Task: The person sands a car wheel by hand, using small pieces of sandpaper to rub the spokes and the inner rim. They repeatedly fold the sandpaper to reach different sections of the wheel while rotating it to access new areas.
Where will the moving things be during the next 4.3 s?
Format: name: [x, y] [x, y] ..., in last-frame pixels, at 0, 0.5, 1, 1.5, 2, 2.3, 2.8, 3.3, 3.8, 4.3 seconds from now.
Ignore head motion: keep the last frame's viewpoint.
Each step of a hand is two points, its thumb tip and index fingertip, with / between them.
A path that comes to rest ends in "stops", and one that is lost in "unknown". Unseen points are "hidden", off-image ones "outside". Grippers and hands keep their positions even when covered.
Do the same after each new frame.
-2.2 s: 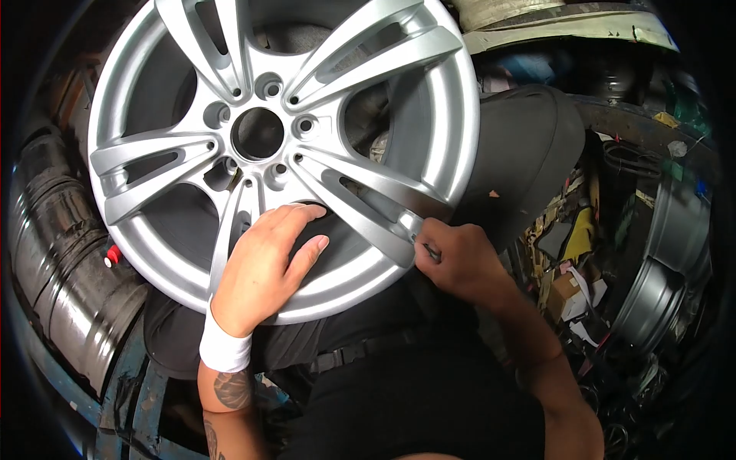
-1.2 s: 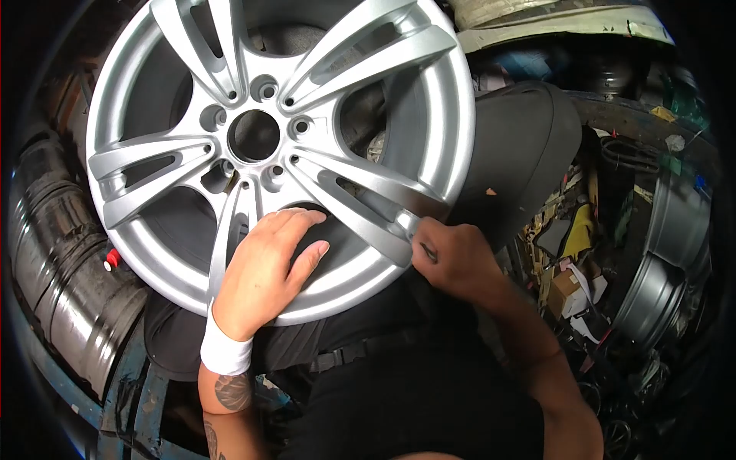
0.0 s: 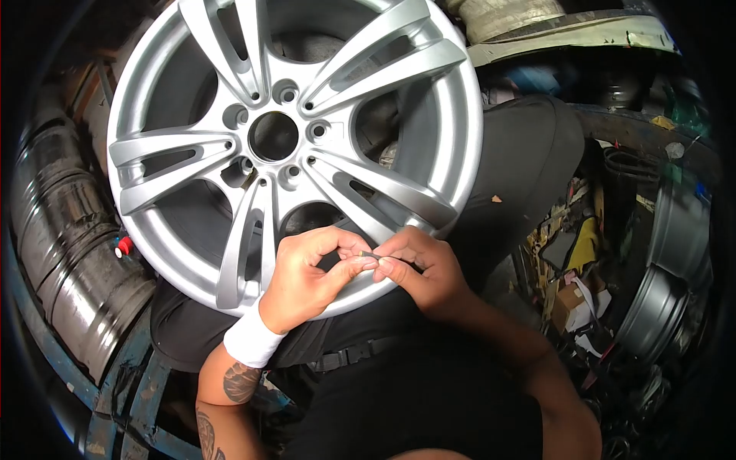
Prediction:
yellow-backed gray sandpaper: [371, 256] [374, 263] [392, 274] [425, 241] [422, 243] [424, 245] [423, 241] [426, 246] [420, 242] [426, 236]
left hand: [369, 262]/[361, 254] [365, 263]/[367, 259] [385, 282]/[392, 275] [386, 286]/[386, 278] [374, 278]/[376, 265] stops
right hand: [384, 264]/[379, 255] [384, 268]/[379, 264] [410, 291]/[398, 280] [435, 252]/[429, 245] [426, 250]/[431, 251] [426, 245]/[431, 249] [430, 248]/[439, 251] [429, 246]/[436, 247] [428, 250]/[435, 251] [443, 246]/[435, 233]

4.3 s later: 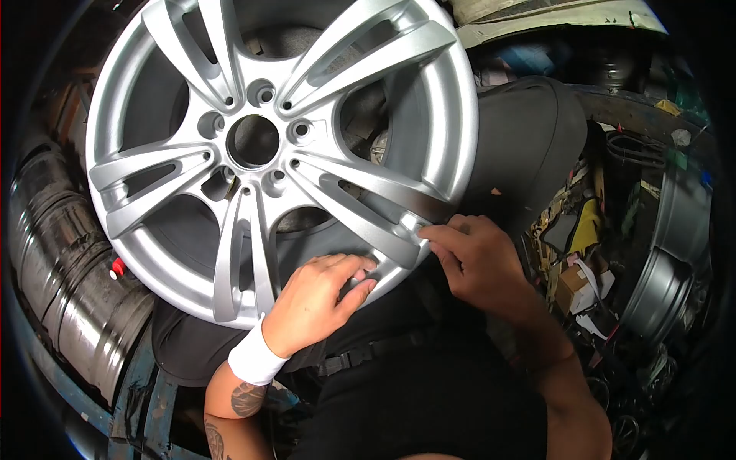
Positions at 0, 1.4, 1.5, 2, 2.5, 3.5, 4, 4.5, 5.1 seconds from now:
silver alloy car wheel: [271, 143] [273, 142] [274, 143] [288, 140] [275, 140] [235, 137] stops
yellow-backed gray sandpaper: [422, 236] hidden hidden [475, 171] [455, 184] [219, 151] [216, 141] [209, 148] [234, 179]
left hand: [371, 286]/[369, 268] [371, 289]/[370, 270] [370, 291]/[372, 273] [402, 265]/[399, 232] [429, 260]/[417, 247] [195, 166]/[194, 141] [194, 164]/[184, 139] [202, 172]/[171, 148] [209, 177]/[202, 155]
right hand: [440, 246]/[431, 232] [439, 252]/[433, 248] [435, 254]/[431, 252] [480, 201]/[471, 172] [456, 199]/[443, 178] [235, 141]/[204, 87] [241, 174]/[206, 126] [236, 154]/[219, 128] [229, 153]/[226, 140]

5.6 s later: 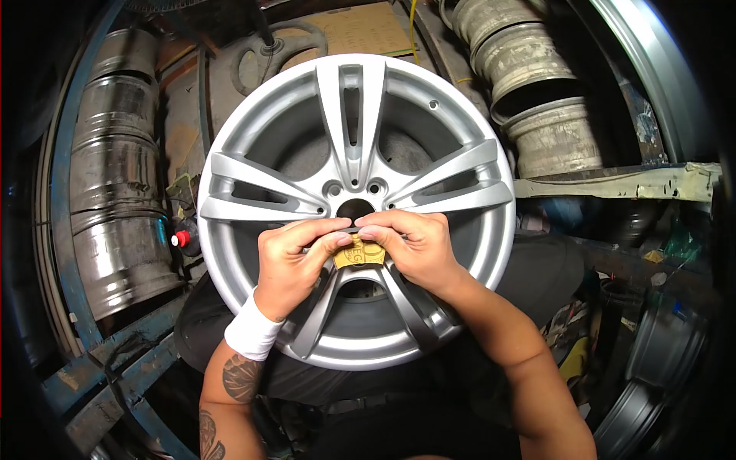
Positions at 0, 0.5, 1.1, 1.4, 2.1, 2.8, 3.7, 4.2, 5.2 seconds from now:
yellow-backed gray sandpaper: [359, 250] [391, 181] [386, 166] [391, 230] [250, 391] hidden hidden hidden [254, 368]
left hand: [339, 234]/[342, 223] [342, 125]/[329, 87] [339, 148]/[304, 117] [364, 254]/[349, 243] [232, 383]/[231, 384] [246, 341]/[244, 344] unknown
right hand: [365, 229]/[362, 222] [403, 162]/[401, 159] [398, 146]/[395, 143] [409, 187]/[398, 185] [337, 289]/[335, 285] [403, 361]/[409, 356] unknown

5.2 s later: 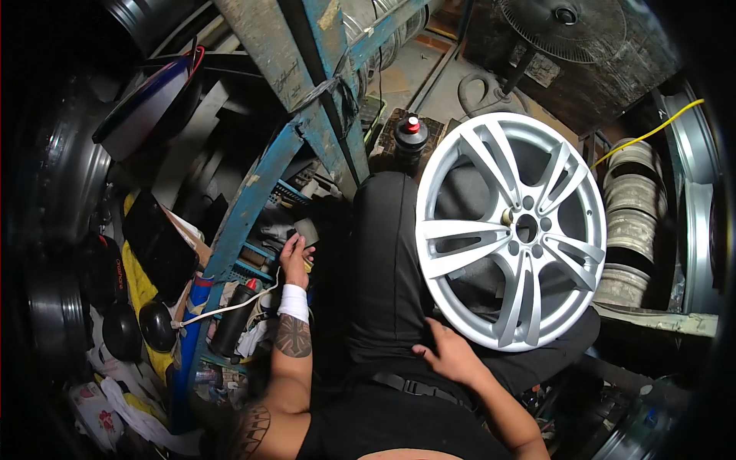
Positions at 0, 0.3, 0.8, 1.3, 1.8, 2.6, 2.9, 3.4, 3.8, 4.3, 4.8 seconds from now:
yellow-backed gray sandpaper: [307, 264] [304, 262] [364, 279] hidden hidden hidden [540, 138] [526, 137] [524, 143] [521, 147] hidden
gray rectangular sanding pad: [306, 231] [333, 241] [400, 255] [535, 268] [542, 267] [593, 202] [579, 188] [566, 160] [563, 162] [562, 158] [562, 154]
left hand: [301, 237]/[300, 234] [323, 247]/[319, 246] [381, 244]/[384, 245] [290, 231]/[285, 234] [528, 250]/[525, 240] [562, 171]/[564, 153] [554, 119]/[560, 127] [544, 126]/[546, 135] [545, 131]/[547, 139] [545, 133]/[547, 142] [546, 137]/[547, 145]
right hand: [419, 345]/[429, 323] [382, 300]/[387, 250] [408, 282]/[422, 229] [550, 268]/[532, 262] [560, 260]/[538, 254] [591, 201]/[588, 196] [577, 187]/[577, 181] [566, 164]/[566, 157] stops

